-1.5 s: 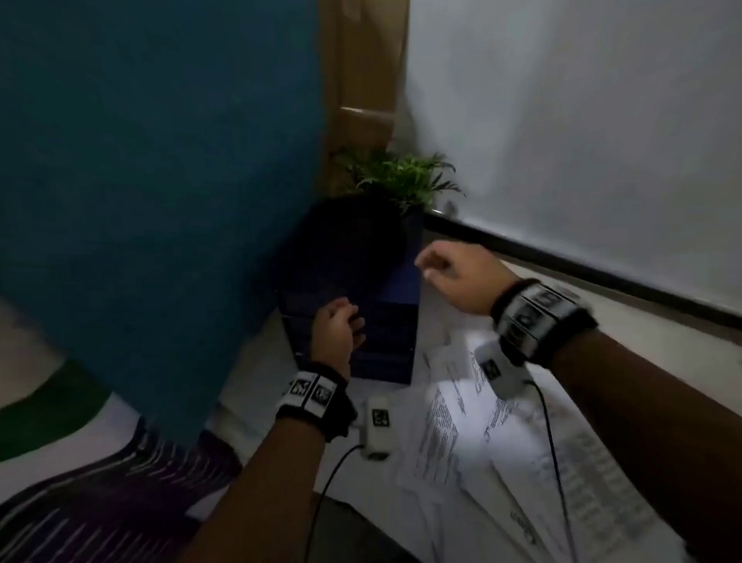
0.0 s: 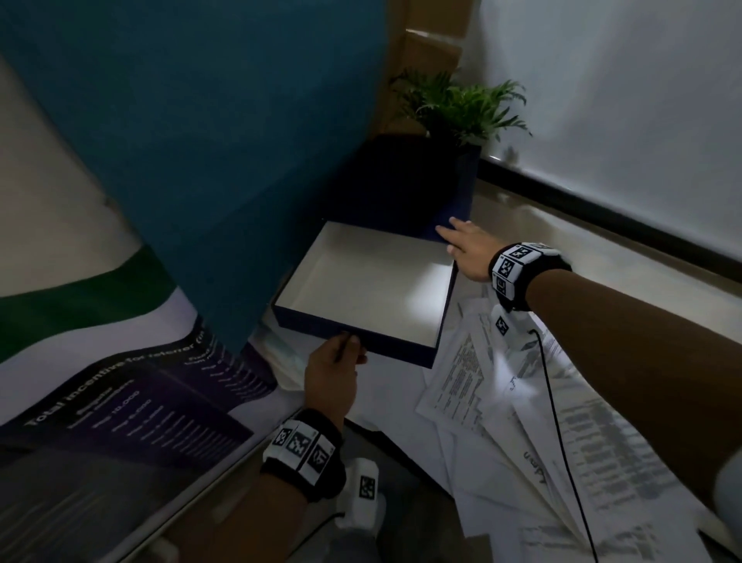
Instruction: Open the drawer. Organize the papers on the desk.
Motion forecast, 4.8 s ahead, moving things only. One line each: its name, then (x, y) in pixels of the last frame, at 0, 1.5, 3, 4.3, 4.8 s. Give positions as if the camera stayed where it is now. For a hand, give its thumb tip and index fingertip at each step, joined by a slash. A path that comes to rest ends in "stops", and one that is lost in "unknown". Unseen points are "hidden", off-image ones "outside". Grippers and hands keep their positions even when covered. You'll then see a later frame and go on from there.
dark blue drawer with white interior: (365, 290) (490, 277) stops
stack of printed papers: (603, 453) (608, 439) (697, 390) (630, 464) (631, 460)
left hand: (353, 336)/(363, 340) (577, 405)/(551, 367) (636, 373)/(620, 351) (558, 390)/(539, 362) (565, 390)/(557, 356)
right hand: (451, 246)/(442, 225) (609, 459)/(676, 480) (710, 427)/(711, 427) (662, 500)/(669, 508) (662, 497)/(671, 504)

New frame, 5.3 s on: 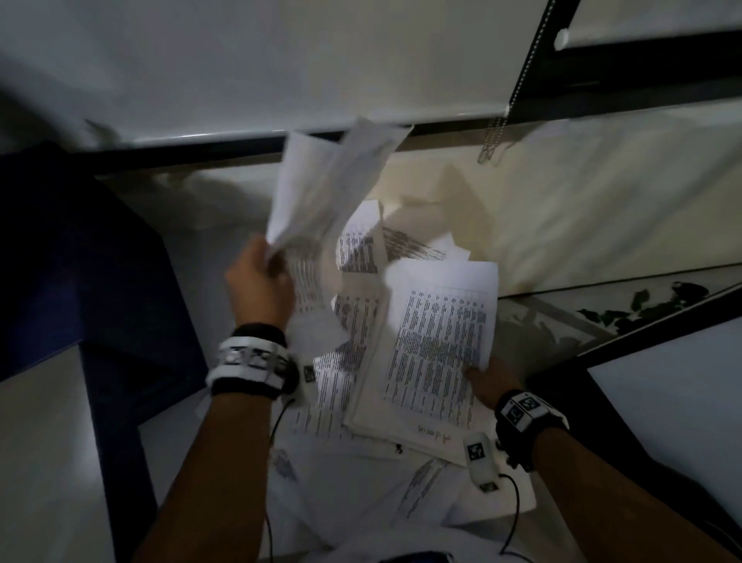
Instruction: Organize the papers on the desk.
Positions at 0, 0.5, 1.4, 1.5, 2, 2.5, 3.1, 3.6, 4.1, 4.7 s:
stack of printed papers: (434, 352) (415, 365) (424, 364) (427, 364) (426, 366) (424, 364) (422, 367) (416, 365) (424, 374) (454, 237)
printed sheets marked HR: (345, 360) (345, 360) (331, 335) (329, 336) (326, 338) (337, 323) (284, 214) (401, 362) (418, 384) (450, 279)
left hand: (272, 255)/(270, 246) (350, 343)/(348, 339) (319, 360)/(278, 362) (318, 363)/(288, 357) (316, 370)/(311, 381) (327, 356)/(323, 362) (210, 250)/(193, 220) (341, 356)/(332, 319) (359, 367)/(348, 345) (374, 262)/(367, 243)
right hand: (465, 364)/(470, 361) (466, 355)/(464, 360) (458, 373)/(465, 355) (459, 374)/(465, 356) (458, 372)/(464, 354) (457, 372)/(466, 353) (455, 368)/(462, 352) (472, 348)/(477, 340) (455, 369)/(472, 354) (494, 288)/(498, 262)

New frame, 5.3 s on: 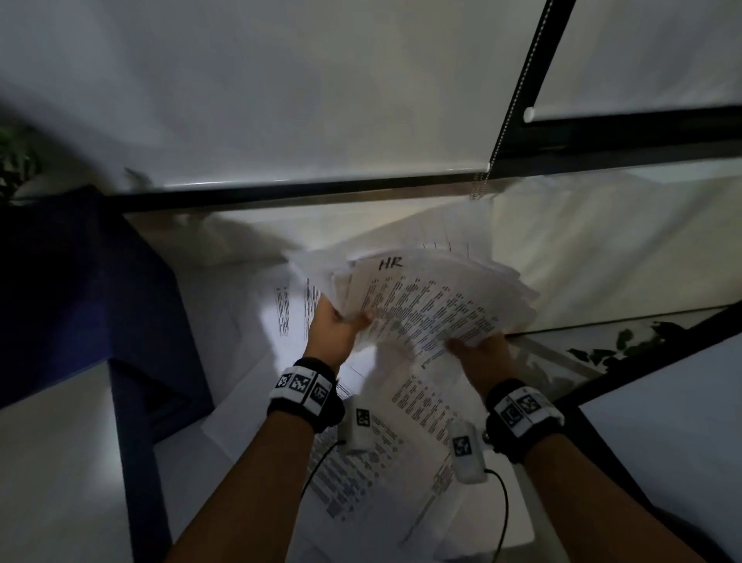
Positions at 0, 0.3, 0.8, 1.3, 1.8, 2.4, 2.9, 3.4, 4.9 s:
stack of printed papers: (423, 300) (427, 298) (428, 301) (421, 391) (418, 389) (419, 393) (425, 395) (424, 396) (446, 414)
printed sheets marked HR: (423, 316) (428, 312) (427, 313) (419, 394) (416, 392) (416, 396) (424, 398) (421, 398) hidden
left hand: (372, 314)/(361, 291) (376, 317)/(367, 295) (373, 322)/(362, 305) (295, 403)/(240, 415) (329, 414)/(278, 410) (323, 409)/(315, 418) (303, 402)/(288, 402) (214, 295)/(202, 283) (325, 350)/(269, 340)
right hand: (446, 334)/(460, 316) (446, 332)/(458, 314) (452, 326)/(458, 314) (442, 395)/(460, 389) (442, 396)/(455, 397) (442, 393)/(464, 388) (453, 396)/(465, 385) (451, 397)/(461, 387) (480, 410)/(492, 389)

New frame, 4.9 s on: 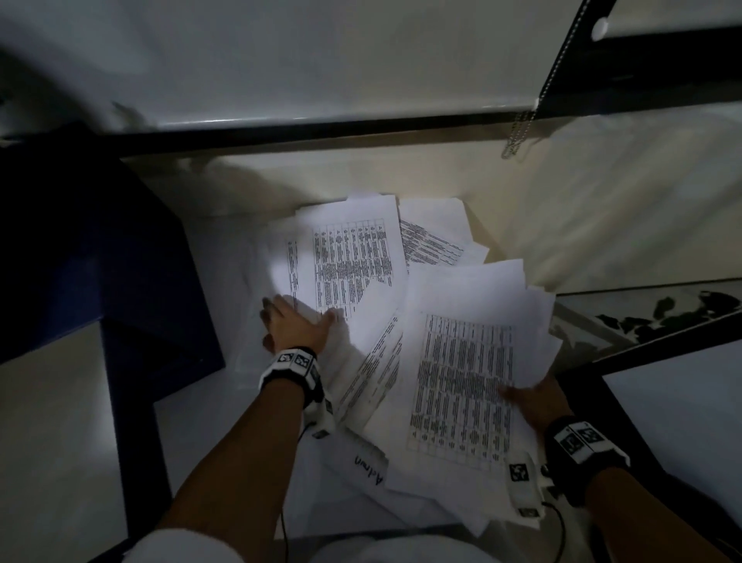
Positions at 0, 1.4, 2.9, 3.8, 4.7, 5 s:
stack of printed papers: (461, 383) (448, 383) (440, 368) (440, 369) (438, 377) (425, 364)
left hand: (336, 311)/(278, 299) (300, 203)/(290, 178) (338, 321)/(291, 318) (341, 296)/(310, 295) (337, 225)/(318, 203) (361, 362)/(352, 334)
right hand: (499, 383)/(514, 361) (480, 378)/(497, 355) (475, 377)/(488, 360) (476, 380)/(492, 363) (472, 377)/(487, 361) (480, 364)/(489, 358)

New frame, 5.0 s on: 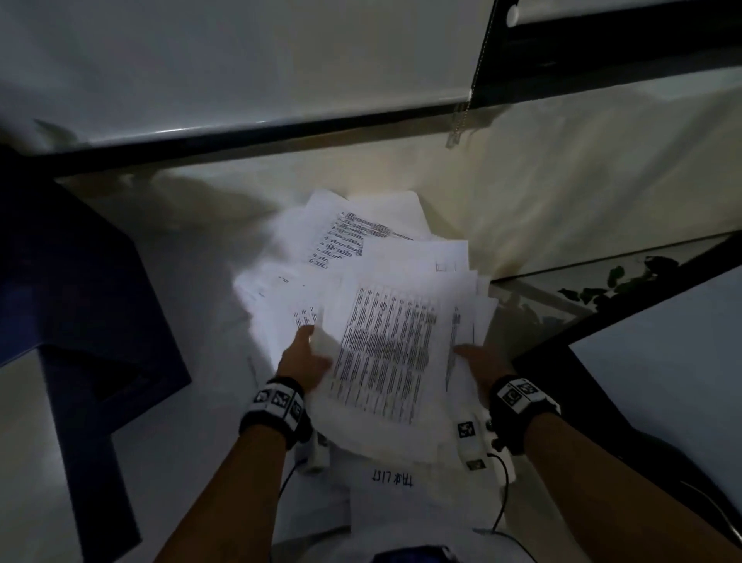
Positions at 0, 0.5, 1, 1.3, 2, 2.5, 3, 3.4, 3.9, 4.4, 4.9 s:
stack of printed papers: (392, 354) (398, 306) (388, 246) (382, 200) (374, 239) (368, 235) (418, 357) stops
left hand: (329, 360)/(318, 334) (336, 299)/(298, 284) (324, 249)/(315, 235) (308, 225)/(300, 201) (315, 260)/(292, 231) (325, 257)/(307, 239) (275, 340)/(222, 357) (321, 303)/(280, 277) (305, 301)/(290, 300) (284, 298)/(270, 303) (208, 155)/(192, 137)
right hand: (444, 348)/(453, 341) (444, 314)/(453, 292) (444, 252)/(459, 225) (449, 227)/(456, 213) (419, 259)/(424, 238) (405, 252)/(415, 239) (438, 352)/(459, 335) (444, 354)/(454, 341) (442, 352)/(458, 341) (443, 352)/(457, 338) (445, 354)/(455, 349)

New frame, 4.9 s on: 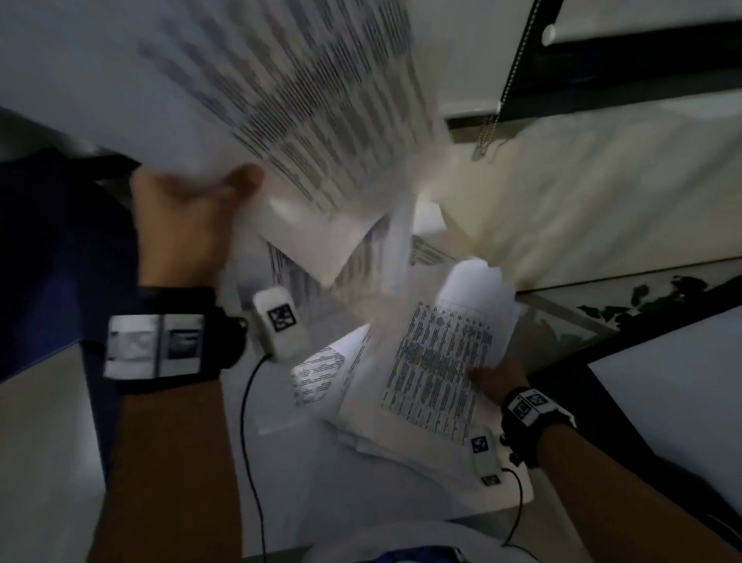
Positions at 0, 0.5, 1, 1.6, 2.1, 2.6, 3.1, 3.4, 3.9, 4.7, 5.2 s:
stack of printed papers: (435, 369) (439, 368) (425, 365) (433, 347) (436, 346) (436, 350) (435, 351) (435, 354) (411, 366) (426, 226) (404, 262)
left hand: (255, 164)/(242, 146) (340, 331)/(328, 305) (326, 342)/(313, 304) (378, 336)/(365, 328) (343, 294)/(276, 310) (355, 297)/(318, 256) (272, 253)/(268, 247) (241, 186)/(204, 154) (330, 349)/(313, 313) (350, 246)/(345, 228) (345, 274)/(328, 251)
right hand: (466, 367)/(475, 362) (460, 365)/(480, 351) (467, 371)/(475, 345) (462, 366)/(482, 345) (465, 367)/(478, 352) (463, 368)/(473, 353) (465, 369)/(476, 353) (463, 368)/(470, 351) (462, 364)/(473, 354) (489, 272)/(494, 256) (471, 293)/(498, 258)

